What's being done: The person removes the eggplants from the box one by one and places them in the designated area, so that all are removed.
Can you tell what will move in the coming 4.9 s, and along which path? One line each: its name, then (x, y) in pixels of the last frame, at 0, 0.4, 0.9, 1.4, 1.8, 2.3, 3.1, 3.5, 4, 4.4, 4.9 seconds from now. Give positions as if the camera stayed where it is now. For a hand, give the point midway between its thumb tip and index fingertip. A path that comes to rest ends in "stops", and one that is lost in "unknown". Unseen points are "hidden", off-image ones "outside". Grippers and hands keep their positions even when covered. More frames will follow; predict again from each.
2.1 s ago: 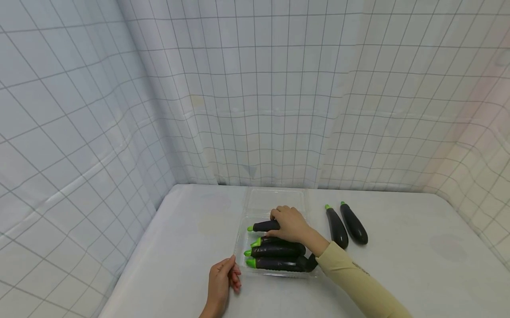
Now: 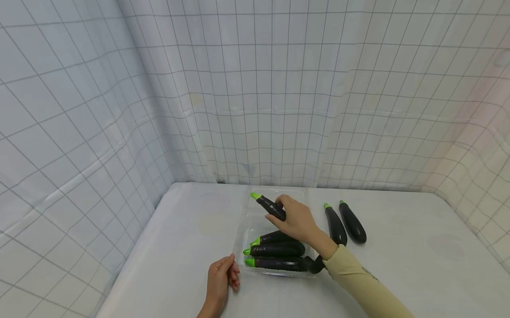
dark eggplant with green stem: (277, 211) (280, 209) (284, 207) (295, 200) (306, 201) (314, 201) (332, 202) (345, 204) (360, 207) (364, 210) (368, 216)
right hand: (264, 211) (267, 208) (272, 205) (283, 199) (292, 198) (301, 197) (321, 200) (334, 201) (348, 202) (354, 204) (358, 210)

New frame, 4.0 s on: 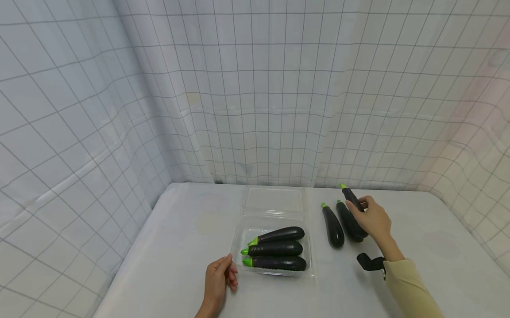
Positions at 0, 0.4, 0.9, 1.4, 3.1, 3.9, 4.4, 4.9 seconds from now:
dark eggplant with green stem: (357, 206) (361, 209) (365, 215) (365, 218) (363, 222) stops
right hand: (345, 201) (351, 204) (355, 209) (356, 212) (354, 208) (293, 218) (274, 237) (268, 244)

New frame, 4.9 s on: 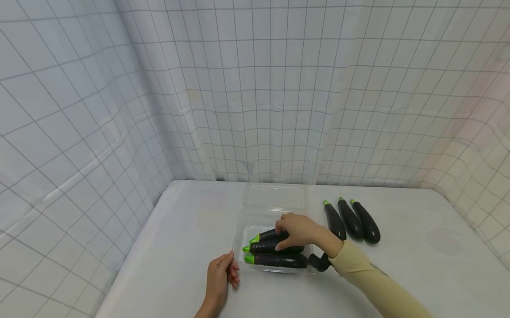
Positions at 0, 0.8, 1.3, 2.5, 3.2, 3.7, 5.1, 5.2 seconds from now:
dark eggplant with green stem: (276, 246) (275, 246) (276, 246) (277, 223) (305, 216) (330, 224) (350, 272) (349, 273)
right hand: (269, 242) (268, 246) (268, 246) (269, 224) (299, 216) (325, 227) (340, 271) (340, 271)

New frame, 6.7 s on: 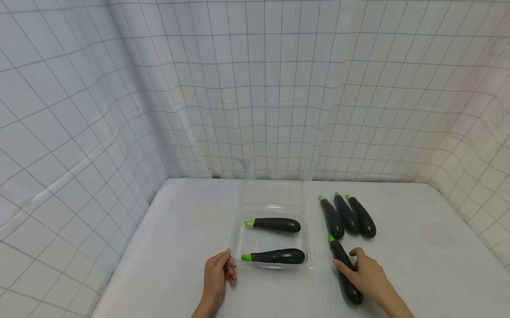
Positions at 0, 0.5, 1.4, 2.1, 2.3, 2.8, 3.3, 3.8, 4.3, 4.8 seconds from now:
dark eggplant with green stem: (344, 269) (341, 269) (347, 270) (345, 270) (345, 272) (349, 282) stops
right hand: (334, 258) (331, 257) (336, 258) (333, 256) (332, 253) (322, 238) (289, 227) (271, 226) (268, 227) (267, 229)

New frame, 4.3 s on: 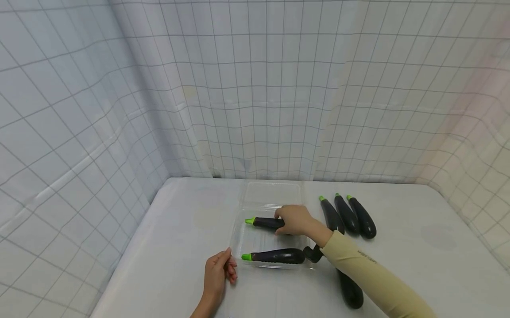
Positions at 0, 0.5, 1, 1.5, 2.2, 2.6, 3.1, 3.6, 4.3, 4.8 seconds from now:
dark eggplant with green stem: (274, 224) (273, 228) (272, 228) (269, 225) (273, 211) (280, 207) (293, 208) (308, 209) (332, 215) (348, 225)
right hand: (268, 227) (267, 229) (266, 229) (262, 225) (266, 213) (274, 210) (286, 210) (301, 213) (326, 220) (340, 230)

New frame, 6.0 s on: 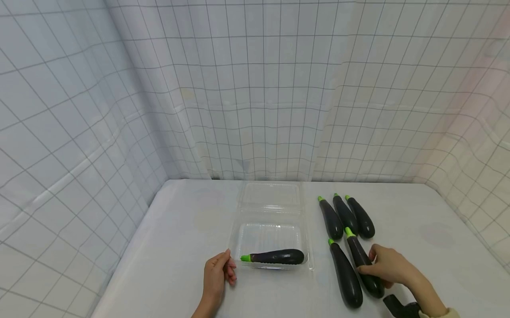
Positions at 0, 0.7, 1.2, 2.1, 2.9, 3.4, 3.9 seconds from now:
right hand: (356, 266) (355, 266) (354, 262) (352, 258) (346, 237) (327, 224) (299, 222)

